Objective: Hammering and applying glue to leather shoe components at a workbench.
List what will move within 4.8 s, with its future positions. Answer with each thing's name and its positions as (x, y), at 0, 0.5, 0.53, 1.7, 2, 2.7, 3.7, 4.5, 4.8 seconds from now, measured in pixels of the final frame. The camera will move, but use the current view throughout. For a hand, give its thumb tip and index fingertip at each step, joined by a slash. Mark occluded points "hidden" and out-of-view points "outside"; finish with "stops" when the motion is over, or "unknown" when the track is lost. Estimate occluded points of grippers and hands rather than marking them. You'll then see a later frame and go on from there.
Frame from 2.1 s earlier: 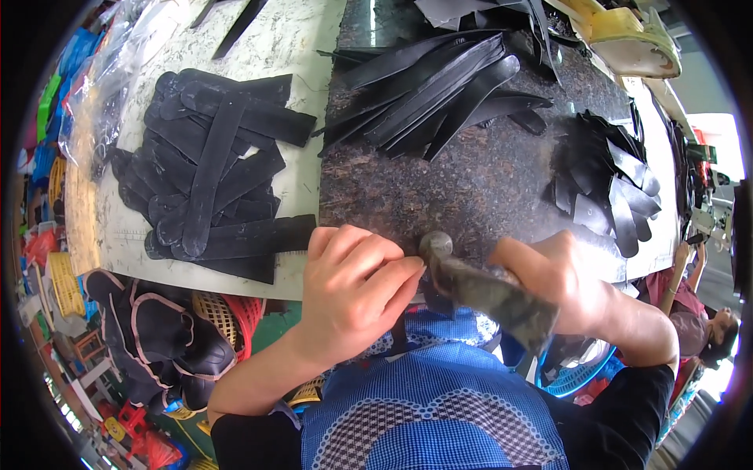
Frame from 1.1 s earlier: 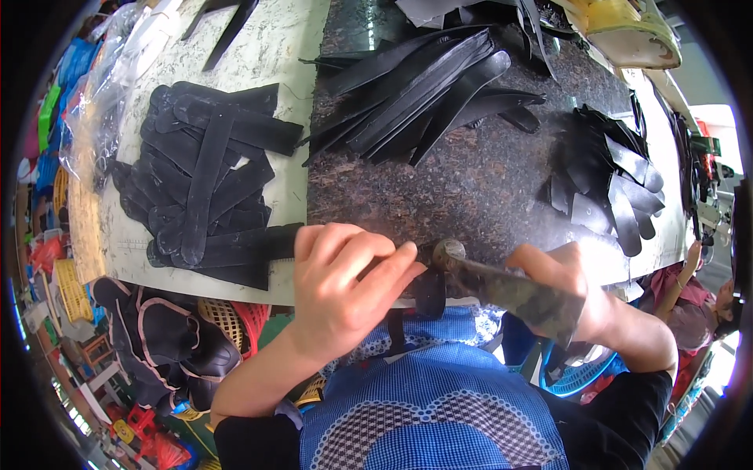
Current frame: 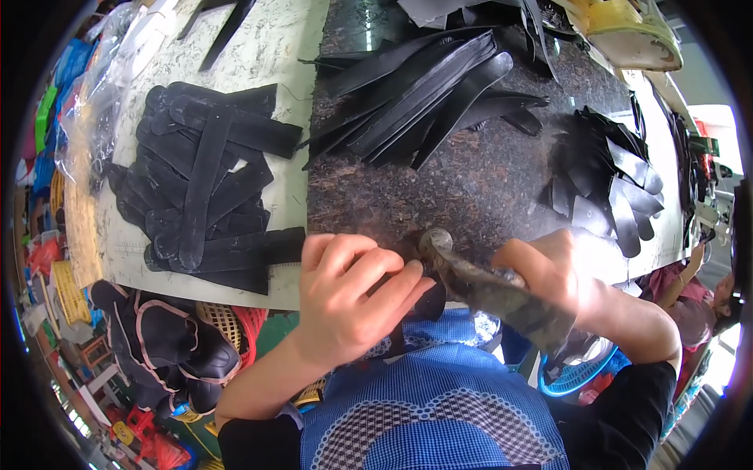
metal cobbler's hammer: (500, 294) (517, 278) (519, 273) (552, 201) (554, 211) (540, 207) (493, 234) (458, 258) (459, 283)
black leather strip with rounded end: (428, 294) (424, 302) (426, 301) (442, 244) (436, 242) (437, 239) (433, 239) (428, 236) (424, 237)
left hand: (414, 281)/(414, 269) (423, 263)/(432, 247) (423, 266)/(433, 248) (436, 238)/(454, 216) (430, 241)/(445, 224) (427, 247)/(446, 219) (376, 289)/(384, 265) (365, 298)/(357, 289) (365, 302)/(355, 298)
right hand: (491, 289)/(505, 270) (510, 277)/(521, 258) (510, 277)/(521, 258) (531, 241)/(531, 227) (520, 247)/(530, 231) (518, 238)/(523, 226) (477, 269)/(476, 255) (453, 289)/(459, 267) (438, 297)/(450, 279)

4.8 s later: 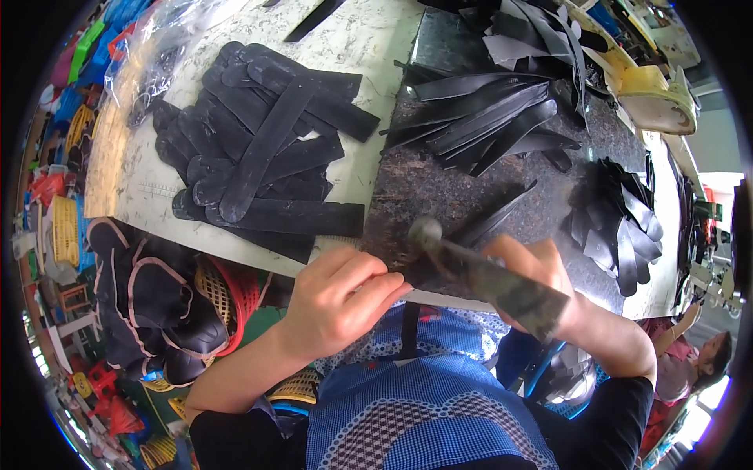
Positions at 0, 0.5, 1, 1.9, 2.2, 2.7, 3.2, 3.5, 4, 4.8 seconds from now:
metal cobbler's hammer: (492, 280) (466, 303) (605, 245) (575, 265) (551, 263) (542, 281) (559, 278) (509, 300) (583, 268) (594, 244)
black leather strip with rounded end: (465, 237) (469, 237) (480, 214) (441, 250) (451, 254) (449, 265) (446, 263) (446, 265) (438, 261) (441, 188)
left hand: (398, 289)/(393, 281) (392, 293)/(377, 293) (477, 222)/(498, 196) (439, 268)/(480, 246) (449, 275)/(491, 249) (462, 275)/(491, 251) (455, 281)/(485, 257) (460, 278)/(496, 249) (440, 276)/(484, 248) (455, 187)/(465, 163)
right hand: (472, 290)/(484, 275) (453, 295)/(476, 282) (594, 258)/(580, 272) (561, 283)/(555, 284) (544, 275)/(562, 273) (544, 286)/(566, 273) (544, 303)/(560, 285) (560, 291)/(574, 283) (556, 287)/(565, 270) (588, 262)/(575, 277)

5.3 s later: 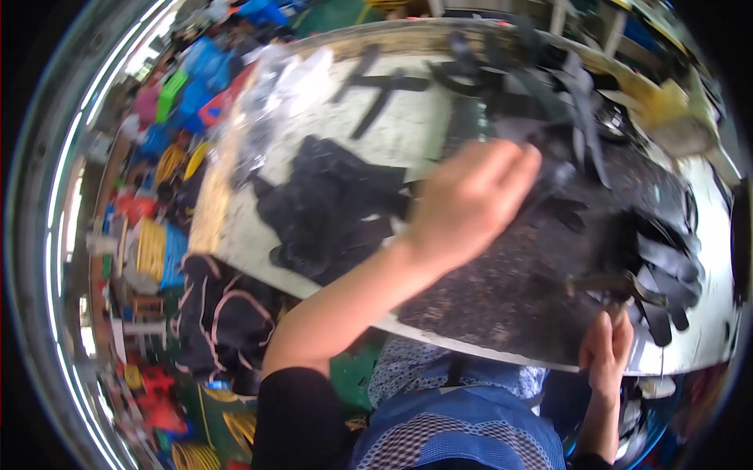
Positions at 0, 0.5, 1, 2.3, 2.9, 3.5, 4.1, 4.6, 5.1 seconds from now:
metal cobbler's hammer: (614, 291) (614, 288) (581, 275) (569, 333) (579, 308) (578, 311) (554, 310) (544, 309) (522, 320)
black leather strip with rounded end: (329, 217) (323, 231) (484, 331) (501, 313) (500, 312) (502, 300) (502, 295) (493, 297) (491, 297)
left hand: (512, 184)/(521, 160) (354, 217)/(338, 208) (479, 356)/(500, 306) (504, 304)/(521, 294) (488, 315)/(504, 303) (488, 312)/(507, 290) (466, 325)/(478, 307) (449, 330)/(455, 317) (443, 331)/(442, 321)
right hand: (604, 311)/(595, 319) (599, 314)/(596, 315) (541, 337)/(558, 307) (566, 336)/(578, 325) (562, 324)/(567, 315) (561, 318)/(566, 306) (537, 333)/(542, 325) (523, 343)/(525, 330) (507, 342)/(508, 330)

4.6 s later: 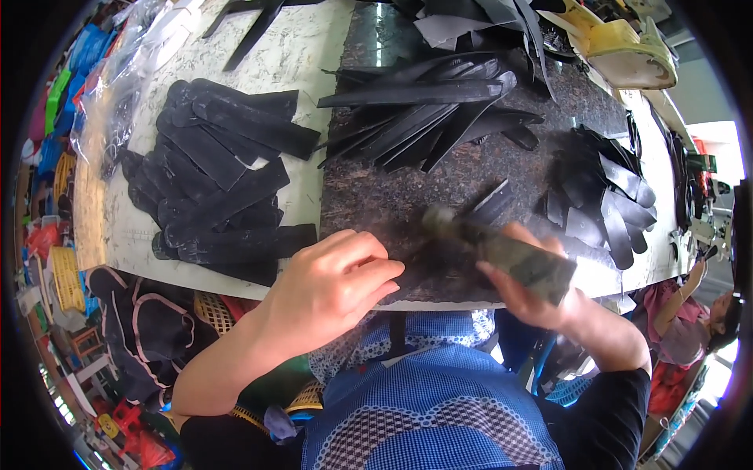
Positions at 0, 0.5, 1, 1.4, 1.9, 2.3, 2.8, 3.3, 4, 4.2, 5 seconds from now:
metal cobbler's hammer: (504, 247) (482, 264) (482, 273) (464, 286) (464, 285) (478, 297) (472, 304) (492, 301) (498, 294) (488, 278) (488, 304)
black leather strip with rounded end: (441, 241) (441, 240) (453, 242) (454, 244) (450, 245) (433, 287) (427, 293) (426, 295) (421, 291) (424, 289) (425, 300)
left hand: (390, 290)/(395, 273) (381, 293)/(379, 282) (383, 290)/(383, 277) (379, 290)/(376, 279) (384, 293)/(380, 288) (391, 284)/(387, 270) (392, 287)/(392, 277) (393, 296)/(398, 285) (395, 284)/(402, 273) (396, 285)/(400, 271) (405, 292)/(406, 280)
right hand: (484, 290)/(485, 275) (467, 293)/(465, 278) (468, 306)/(475, 283) (455, 306)/(462, 282) (451, 305)/(459, 286) (479, 307)/(486, 289) (470, 299)/(481, 282) (474, 300)/(485, 281) (480, 294)/(490, 274) (479, 296)/(488, 275) (476, 298)/(490, 280)

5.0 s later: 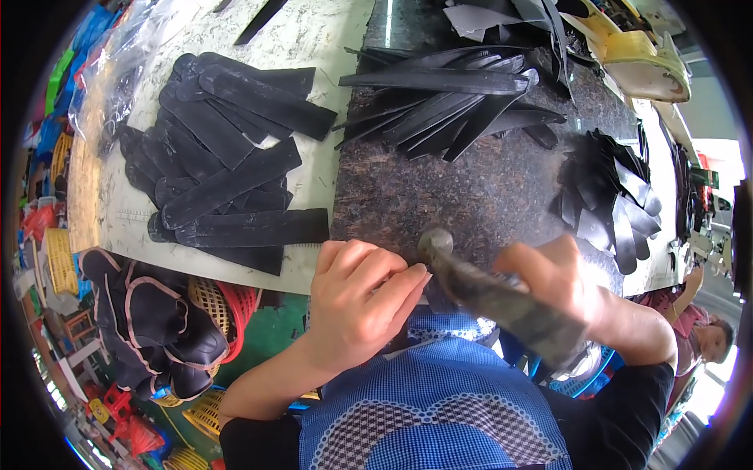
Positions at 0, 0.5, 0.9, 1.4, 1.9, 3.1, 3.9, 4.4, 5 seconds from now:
metal cobbler's hammer: (504, 298) (501, 286) (520, 277) (539, 255) (545, 248) (524, 258) (536, 242) (513, 271) (510, 250)
black leather strip with rounded end: (438, 291) (437, 291) (439, 288) (427, 287) (437, 267) (448, 247) (470, 228) (463, 238) (472, 219)
left hand: (417, 283)/(420, 270) (422, 279)/(424, 268) (427, 284)/(432, 273) (451, 237)/(460, 222) (443, 251)/(461, 231) (448, 238)/(463, 220) (449, 250)/(468, 221) (431, 263)/(436, 248) (415, 274)/(429, 244)
right hand: (492, 292)/(506, 274) (496, 294)/(511, 275) (500, 292)/(512, 270) (533, 270)/(543, 247) (530, 260)/(544, 242) (523, 257)/(532, 239) (533, 241)/(535, 231) (513, 267)/(522, 246) (506, 264)/(511, 241)

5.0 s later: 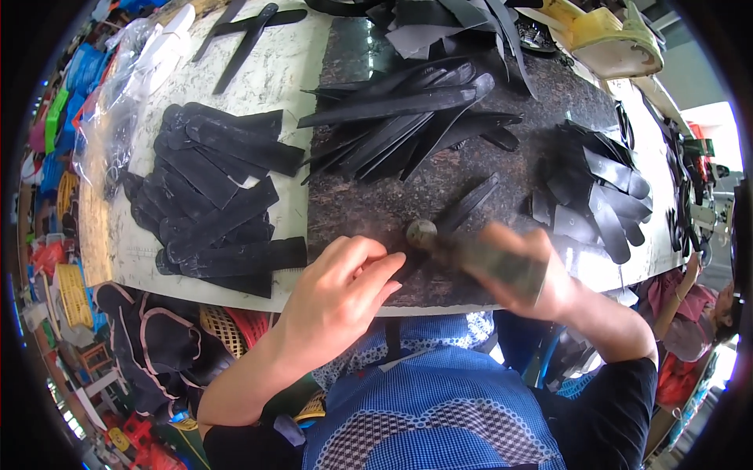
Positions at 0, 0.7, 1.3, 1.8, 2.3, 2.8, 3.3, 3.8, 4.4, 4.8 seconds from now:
metal cobbler's hammer: (480, 257) (445, 306) (448, 259) (577, 233) (532, 246) (535, 260) (551, 196) (564, 192) (568, 185) (527, 216)
black leather strip with rounded end: (438, 233) (428, 237) (430, 231) (424, 251) (420, 250) (426, 250) (420, 250) (405, 103) (377, 95) (377, 95)
black leather strip with rounded end: (222, 219) (222, 219) (222, 219) (222, 219) (222, 219) (222, 219) (222, 219) (222, 219) (227, 227) (181, 185)
left hand: (390, 289)/(397, 261) (373, 298)/(369, 289) (379, 302)/(367, 307) (428, 266)/(451, 229) (442, 261)/(463, 231) (445, 259)/(456, 239) (428, 275)/(462, 230) (431, 115)/(456, 85) (235, 232)/(218, 213) (188, 188)/(189, 194)
right hand: (478, 271)/(479, 249) (450, 294)/(450, 273) (446, 275)/(457, 263) (558, 257)/(557, 266) (528, 267)/(538, 245) (527, 271)/(536, 254) (529, 236)/(541, 227) (566, 213)/(560, 240) (570, 209)/(560, 228) (511, 257)/(507, 270)

